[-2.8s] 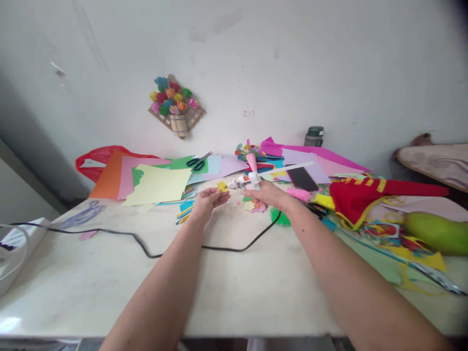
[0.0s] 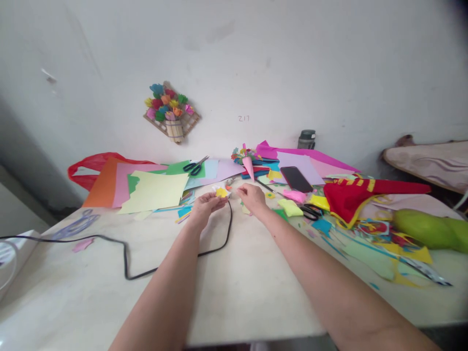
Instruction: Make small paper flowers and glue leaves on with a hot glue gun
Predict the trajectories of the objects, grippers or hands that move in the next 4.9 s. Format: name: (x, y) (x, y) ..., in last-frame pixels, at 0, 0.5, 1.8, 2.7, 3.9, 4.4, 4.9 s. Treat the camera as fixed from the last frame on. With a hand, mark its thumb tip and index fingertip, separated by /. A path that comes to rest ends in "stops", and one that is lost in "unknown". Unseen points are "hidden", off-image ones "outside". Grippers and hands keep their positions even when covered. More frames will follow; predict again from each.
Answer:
right hand: (237, 189)/(237, 193) (230, 192)/(228, 189) (228, 194)/(226, 192) (229, 191)/(230, 196) (227, 196)/(231, 198) (231, 188)/(230, 196) (230, 192)/(233, 196)

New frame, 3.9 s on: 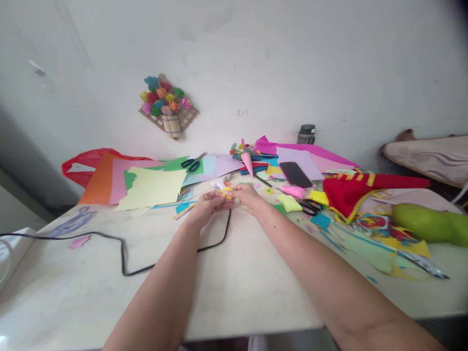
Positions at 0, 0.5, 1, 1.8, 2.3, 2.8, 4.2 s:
left hand: (226, 198)/(227, 198) (225, 198)/(225, 198) (225, 199)/(225, 198) (224, 193)/(226, 196) (224, 193)/(224, 197) (219, 189)/(223, 195) (227, 197)/(227, 200)
right hand: (225, 192)/(229, 194) (228, 183)/(228, 192) (228, 188)/(231, 192) (227, 190)/(228, 195) (226, 193)/(228, 196) stops

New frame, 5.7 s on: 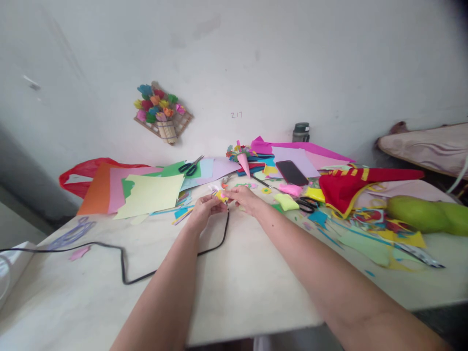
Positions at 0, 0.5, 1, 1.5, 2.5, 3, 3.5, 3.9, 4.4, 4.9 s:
yellow paper flower: (222, 196) (224, 199) (223, 195) (223, 195) (224, 194) (223, 193) (222, 198) (222, 200) (239, 177) (252, 184)
tiny pink flower center: (222, 196) hidden hidden hidden (224, 194) (223, 193) (222, 199) (230, 189) (239, 177) (252, 184)
right hand: (222, 192)/(226, 199) (222, 193)/(227, 198) (222, 195)/(226, 198) (223, 191)/(225, 196) (223, 189)/(225, 195) (225, 186)/(227, 194) (223, 192)/(226, 196) (223, 195)/(226, 198) (242, 177)/(242, 178) (254, 182)/(255, 183)

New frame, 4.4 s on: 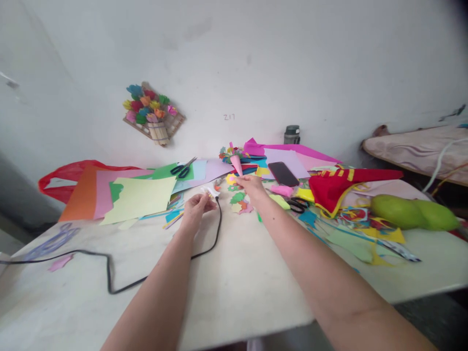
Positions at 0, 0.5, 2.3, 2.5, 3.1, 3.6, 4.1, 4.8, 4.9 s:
yellow paper flower: (231, 179) (245, 185) (249, 182) (247, 186) (248, 188) stops
tiny pink flower center: (231, 179) (245, 185) hidden (247, 186) (248, 188) stops
left hand: (209, 193)/(211, 200) (217, 197)/(216, 206) (220, 200)/(219, 207) stops
right hand: (235, 179)/(234, 180) (247, 184)/(247, 185) (250, 182)/(251, 180) (248, 181)/(250, 181) (248, 184)/(248, 183) (245, 175)/(246, 182) (249, 180)/(246, 177) stops

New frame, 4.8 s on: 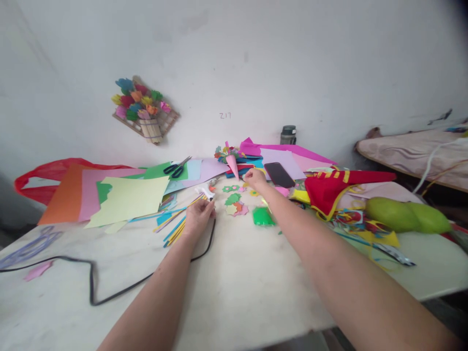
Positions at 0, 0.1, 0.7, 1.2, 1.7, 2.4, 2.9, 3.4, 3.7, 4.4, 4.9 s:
left hand: (214, 202)/(213, 211) (214, 203)/(213, 211) (214, 196)/(214, 203) (230, 190)/(225, 191) (225, 187)/(225, 195) (218, 184)/(220, 193) unknown
right hand: (246, 180)/(244, 178) (248, 181)/(244, 177) (239, 175)/(240, 176) (237, 173)/(229, 187) (232, 179)/(226, 191) (233, 175)/(219, 187) (236, 181)/(237, 184) (230, 188)/(228, 192) (230, 191)/(222, 189) (232, 186)/(223, 182) (236, 181)/(232, 181)

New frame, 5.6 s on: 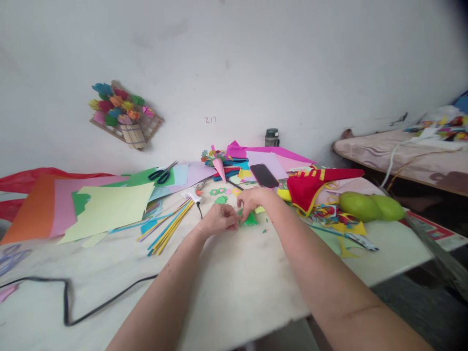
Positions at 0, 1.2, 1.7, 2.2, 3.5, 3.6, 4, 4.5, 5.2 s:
small bag of green leaves: (249, 218) (247, 214) (235, 206) (226, 204) (214, 199) (214, 199) (215, 198) (211, 201) (202, 201)
left hand: (241, 217)/(237, 224) (244, 219)/(235, 197) (237, 203)/(236, 206) (227, 198)/(228, 201) (207, 191)/(208, 196) (207, 191)/(209, 196) (210, 194)/(212, 196) (211, 192)/(213, 188) (218, 197)/(215, 198)
right hand: (240, 220)/(240, 208) (237, 209)/(227, 200) (227, 193)/(226, 190) (227, 191)/(229, 193) (222, 202)/(225, 209) (223, 202)/(226, 209) (222, 198)/(225, 204) (221, 201)/(222, 204) (227, 209)/(223, 208)

